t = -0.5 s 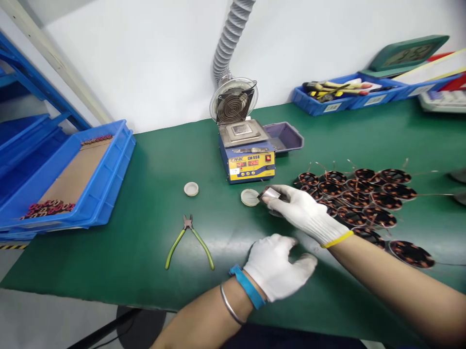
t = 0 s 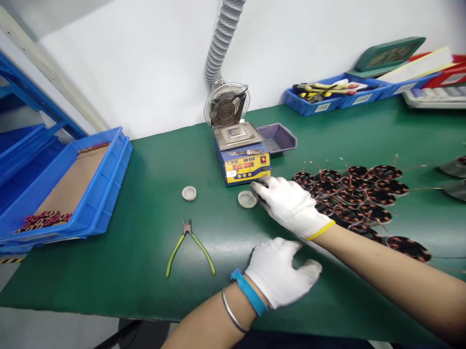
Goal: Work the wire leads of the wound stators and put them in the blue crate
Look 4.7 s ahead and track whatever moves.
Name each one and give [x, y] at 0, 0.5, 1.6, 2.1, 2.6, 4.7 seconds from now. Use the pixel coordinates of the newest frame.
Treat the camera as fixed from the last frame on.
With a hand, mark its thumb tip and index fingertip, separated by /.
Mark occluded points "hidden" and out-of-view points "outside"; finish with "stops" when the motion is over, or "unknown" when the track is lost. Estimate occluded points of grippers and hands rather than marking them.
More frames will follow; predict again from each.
copper-wound stator in metal shell: [264, 194] [250, 118] [377, 128] outside hidden hidden
copper-wound stator in metal shell: [364, 235] [364, 235] [364, 235] [364, 235] [364, 235] [277, 254]
left hand: [321, 267]/[307, 256] [312, 268]/[301, 250] [306, 264]/[299, 247] [305, 254]/[290, 239] [299, 253]/[292, 241] [270, 215]/[299, 240]
right hand: [266, 195]/[255, 188] [242, 126]/[245, 117] [379, 127]/[376, 105] outside unknown

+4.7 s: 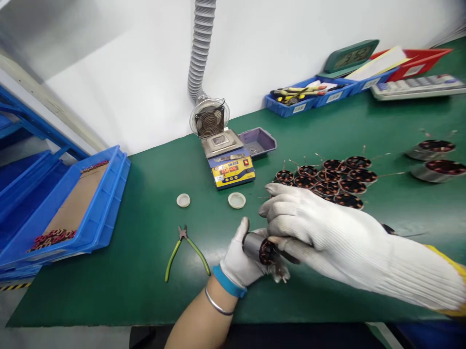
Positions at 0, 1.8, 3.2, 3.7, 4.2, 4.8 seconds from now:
copper-wound stator in metal shell: [259, 248] [253, 239] [252, 249] [251, 235] [247, 228] [260, 239]
left hand: [250, 214]/[279, 234] [246, 214]/[266, 238] [233, 209]/[233, 237] [210, 206]/[235, 226] [235, 217]/[240, 210] [243, 221]/[250, 214]
right hand: [275, 229]/[272, 236] [262, 221]/[259, 226] [269, 232]/[270, 243] [268, 223]/[268, 231] unknown

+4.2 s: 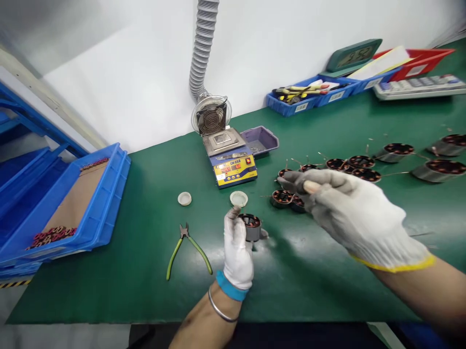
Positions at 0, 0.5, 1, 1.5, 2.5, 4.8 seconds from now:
copper-wound stator in metal shell: [250, 228] [263, 238] [260, 199] [259, 189] [226, 128] hidden
left hand: [239, 216]/[243, 209] [247, 220]/[253, 214] [246, 211]/[255, 220] [287, 237]/[289, 237] [303, 252]/[292, 235] [287, 247]/[282, 236]

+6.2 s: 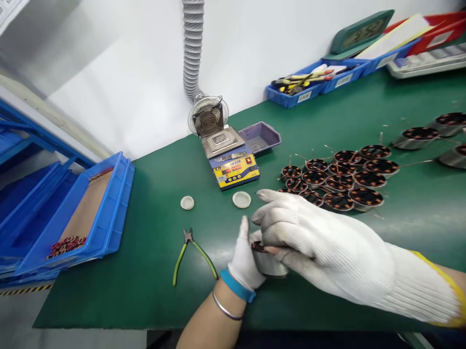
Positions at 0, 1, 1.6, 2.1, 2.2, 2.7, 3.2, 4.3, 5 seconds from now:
copper-wound stator in metal shell: [269, 259] [268, 237] [261, 231] [268, 243] [266, 242] [270, 244] [254, 239] [271, 252] [265, 236]
left hand: [244, 212]/[258, 240] [249, 225]/[258, 222] [248, 221]/[251, 220] [252, 223]/[268, 229] [222, 214]/[239, 236] [247, 229]/[260, 227] [239, 213]/[259, 229] [250, 213]/[265, 236] [238, 222]/[275, 232]
right hand: [273, 241]/[266, 251] [294, 189]/[291, 195] [282, 228]/[278, 234] [280, 239]/[280, 251] [281, 237]/[278, 247] [279, 216]/[285, 225] [267, 234]/[265, 237] [275, 249]/[282, 260] [275, 223]/[278, 234]

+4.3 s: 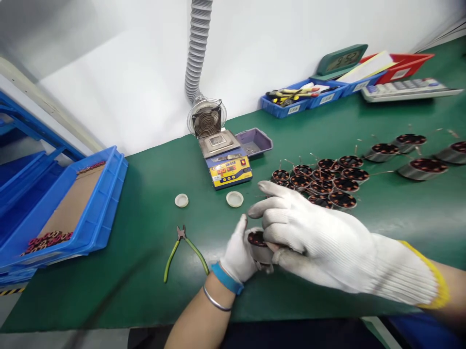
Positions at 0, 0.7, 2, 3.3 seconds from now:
copper-wound stator in metal shell: [261, 246] [256, 231] [274, 261] [249, 193]
left hand: [244, 210]/[256, 231] [234, 216]/[266, 228] [245, 221]/[261, 231] [286, 241]/[285, 238]
right hand: [268, 240]/[274, 250] [268, 217]/[270, 228] [290, 269]/[252, 251] [244, 198]/[241, 186]

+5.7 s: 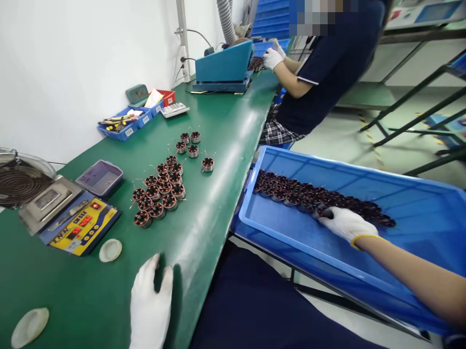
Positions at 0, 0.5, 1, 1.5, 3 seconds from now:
copper-wound stator in metal shell: [157, 210] [157, 210] [160, 272] [135, 303] [165, 328]
copper-wound stator in metal shell: [170, 202] [170, 202] [157, 243] [166, 240] hidden
left hand: [166, 265]/[159, 256] [164, 269]/[161, 256] [143, 264]/[155, 250] [85, 300]/[138, 286] [128, 279]/[181, 313]

